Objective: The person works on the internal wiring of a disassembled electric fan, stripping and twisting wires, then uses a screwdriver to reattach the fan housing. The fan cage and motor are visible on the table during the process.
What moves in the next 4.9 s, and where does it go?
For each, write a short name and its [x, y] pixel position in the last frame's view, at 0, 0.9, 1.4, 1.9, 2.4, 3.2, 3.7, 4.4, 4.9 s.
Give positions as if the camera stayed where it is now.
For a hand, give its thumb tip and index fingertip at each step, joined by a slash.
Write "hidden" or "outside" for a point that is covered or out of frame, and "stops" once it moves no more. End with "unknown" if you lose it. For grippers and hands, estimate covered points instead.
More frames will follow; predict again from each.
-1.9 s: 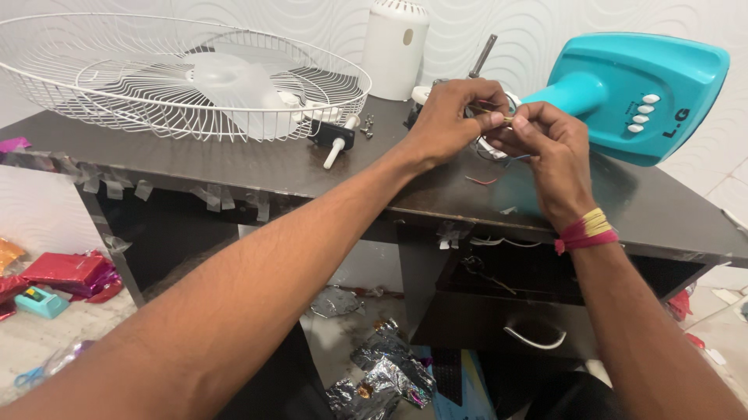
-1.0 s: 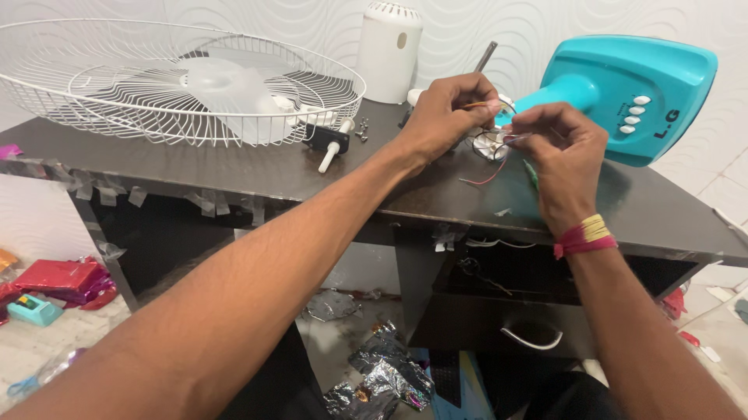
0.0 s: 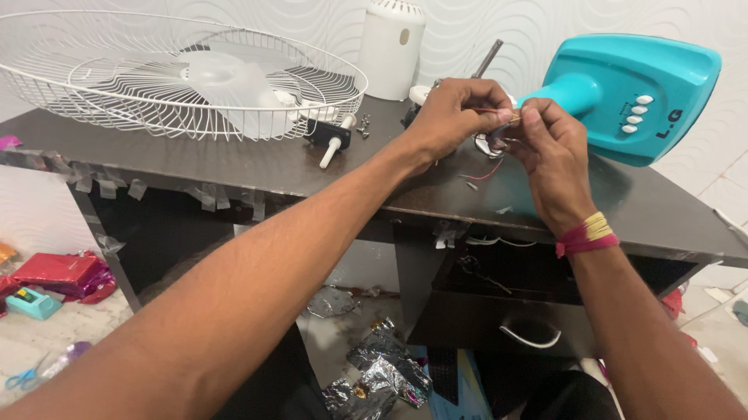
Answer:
left hand: [505, 118]/[506, 120] [504, 114]/[506, 116] [505, 110]/[506, 114] [501, 102]/[498, 109] [503, 111]/[500, 113] [501, 100]/[499, 109] [498, 99]/[496, 106] [505, 107]/[503, 116] [506, 117]/[501, 118]
right hand: [533, 108]/[516, 117] [526, 110]/[516, 117] [522, 116]/[513, 117] [536, 107]/[528, 110] [516, 113]/[508, 124] [514, 117]/[504, 121] [505, 122]/[506, 120] [508, 118]/[517, 107] [525, 111]/[514, 128]

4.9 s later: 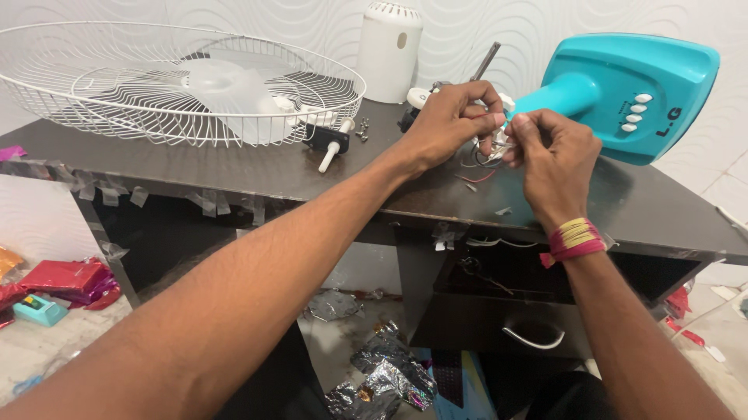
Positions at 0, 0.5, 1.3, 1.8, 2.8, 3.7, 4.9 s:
left hand: [500, 118]/[496, 119] [501, 112]/[497, 117] [498, 108]/[497, 113] [494, 89]/[492, 94] [503, 141]/[484, 86] [506, 145]/[489, 91] [508, 115]/[497, 101]
right hand: [519, 113]/[509, 129] [558, 97]/[518, 124] [539, 100]/[524, 141] [479, 145]/[487, 133] [568, 102]/[541, 121] [514, 130]/[521, 135] [525, 120]/[516, 121]

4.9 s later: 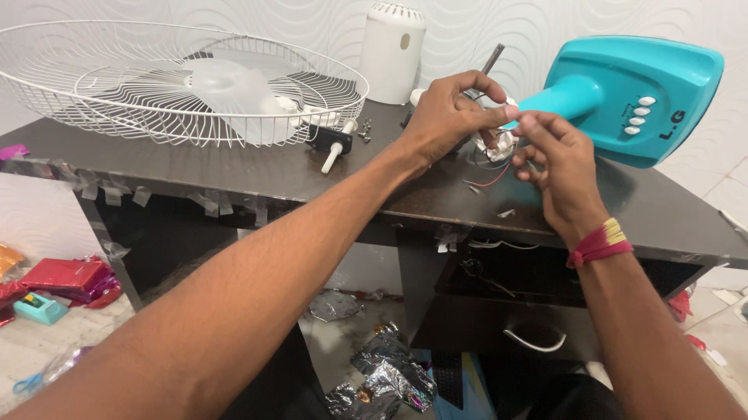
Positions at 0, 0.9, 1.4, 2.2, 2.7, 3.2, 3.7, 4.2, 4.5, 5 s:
left hand: [510, 116]/[500, 102] [501, 127]/[489, 122] [496, 110]/[487, 109] [498, 114]/[500, 110] [502, 126]/[500, 119] [489, 101]/[489, 106] [504, 111]/[502, 112] [514, 126]/[499, 128] [505, 96]/[499, 112] [467, 66]/[458, 69]
right hand: [528, 121]/[518, 122] [520, 128]/[520, 133] [537, 119]/[536, 126] [506, 132]/[504, 131] [511, 135]/[500, 136] [523, 132]/[516, 138] [527, 125]/[519, 128] [534, 118]/[522, 131] [617, 101]/[535, 101] [596, 99]/[542, 100]

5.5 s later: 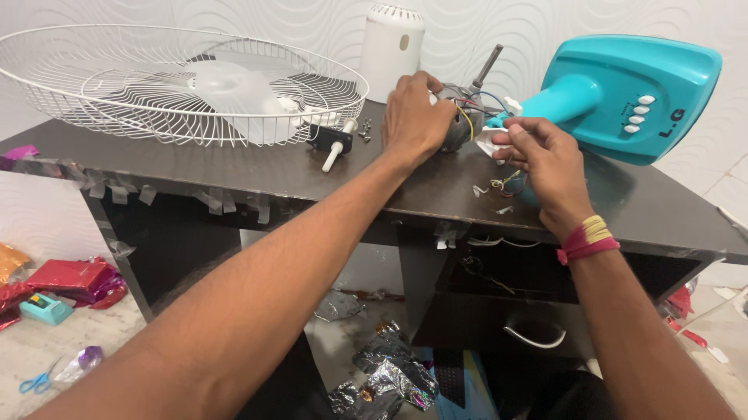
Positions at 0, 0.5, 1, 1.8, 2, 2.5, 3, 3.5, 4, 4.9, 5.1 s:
teal fan base with stand: [612, 98] [612, 98] [612, 98] [612, 98] [612, 98] [612, 98] [612, 98] [612, 98] [612, 98] [601, 105] [598, 105]
metal fan motor with shaft: [455, 115] [451, 111] [411, 90] [417, 92] [419, 87] [418, 86] [413, 84] [404, 83] stops
green screwdriver: [538, 179] [538, 179] [538, 179] [538, 179] [538, 179] [538, 179] [538, 179] [538, 179] [528, 177] [512, 172] [520, 165]
left hand: [447, 102]/[435, 87] [452, 134]/[429, 100] [432, 108]/[389, 72] [411, 110]/[404, 80] [412, 100]/[406, 78] [418, 97]/[401, 61] [396, 91]/[379, 58] [441, 130]/[443, 102] [467, 148]/[454, 118] [473, 152]/[446, 104] [468, 141]/[438, 96]
right hand: [514, 127]/[504, 125] [504, 137]/[497, 129] [505, 139]/[497, 132] [506, 137]/[498, 131] [505, 137]/[497, 131] [508, 133]/[498, 129] [510, 134]/[501, 128] [541, 150]/[560, 128] [501, 166]/[512, 130] [519, 178]/[532, 172] [535, 174]/[546, 175]

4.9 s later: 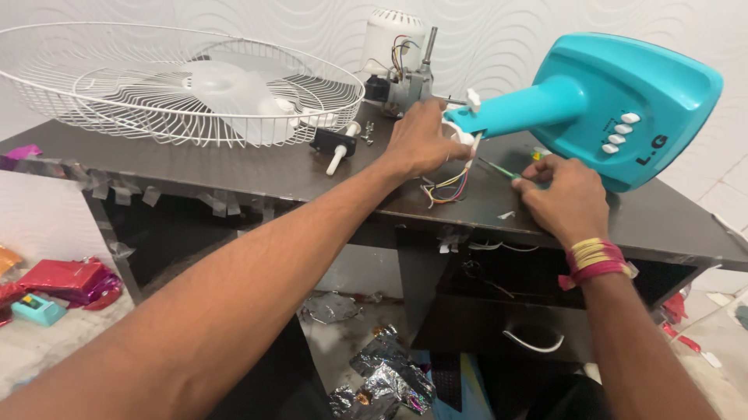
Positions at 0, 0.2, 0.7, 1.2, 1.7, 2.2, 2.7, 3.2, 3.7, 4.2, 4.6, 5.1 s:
teal fan base with stand: [598, 108] [596, 108] [590, 105] [589, 105] [574, 73] [574, 73] [590, 77] [583, 76] [586, 77] [583, 75] [588, 75] [589, 78]
green screwdriver: [510, 175] [518, 168] [621, 132] [655, 138] [634, 142] [597, 149] [566, 135] [494, 116] [548, 126] [525, 98] [517, 101] [516, 91]
white wing knob bolt: [472, 100] [472, 100] [472, 100] [472, 100] [472, 100] [472, 100] [472, 100] [472, 100] [472, 100] [479, 103] [488, 99] [487, 102]
left hand: [471, 155]/[444, 106] [466, 144]/[436, 98] [459, 149]/[448, 117] [459, 154]/[455, 142] [461, 149]/[451, 73] [453, 135]/[451, 50] [468, 128]/[466, 69] [453, 127]/[464, 70] [455, 139]/[467, 73] [461, 144]/[464, 75] [464, 153]/[472, 75] [463, 158]/[471, 78]
right hand: [517, 180]/[530, 175] [533, 177]/[544, 178] [596, 135]/[577, 143] [615, 151]/[634, 148] [604, 150]/[609, 152] [586, 164]/[590, 169] [583, 139]/[550, 152] [507, 112]/[487, 134] [535, 104]/[527, 129] [510, 103]/[499, 87] [483, 106]/[502, 112] [499, 91]/[491, 116]

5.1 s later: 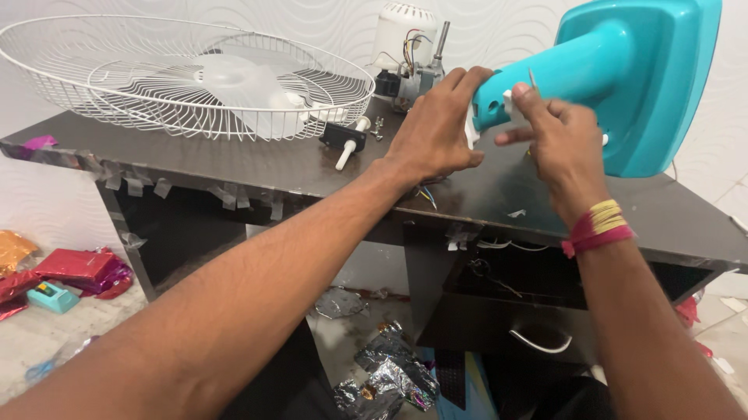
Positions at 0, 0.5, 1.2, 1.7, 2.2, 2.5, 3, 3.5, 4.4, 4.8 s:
teal fan base with stand: [615, 78] [618, 77] [625, 83] [630, 83] [620, 83] [628, 84] [623, 83] [620, 81] [629, 86] [624, 91]
green screwdriver: [535, 90] [559, 97] [557, 108] [554, 99] [534, 105] [549, 105] [539, 115] [563, 110] [553, 117] [536, 127]
white wing knob bolt: [511, 103] [516, 108] [515, 123] [525, 119] [510, 123] [516, 120] [508, 127] [528, 122] [513, 113] [434, 76]
left hand: [477, 158]/[489, 76] [479, 159]/[492, 76] [488, 144]/[494, 91] [495, 149]/[496, 89] [491, 146]/[490, 88] [494, 149]/[496, 90] [495, 149]/[492, 91] [492, 146]/[493, 88] [496, 118]/[493, 105] [409, 64]/[418, 58]
right hand: [518, 90]/[508, 116] [515, 98]/[536, 100] [517, 122]/[534, 103] [506, 121]/[526, 110] [518, 103]/[527, 124] [502, 122]/[531, 107] [510, 106]/[526, 124] [517, 135]/[530, 124] [506, 112]/[514, 116] [512, 130]/[506, 137]

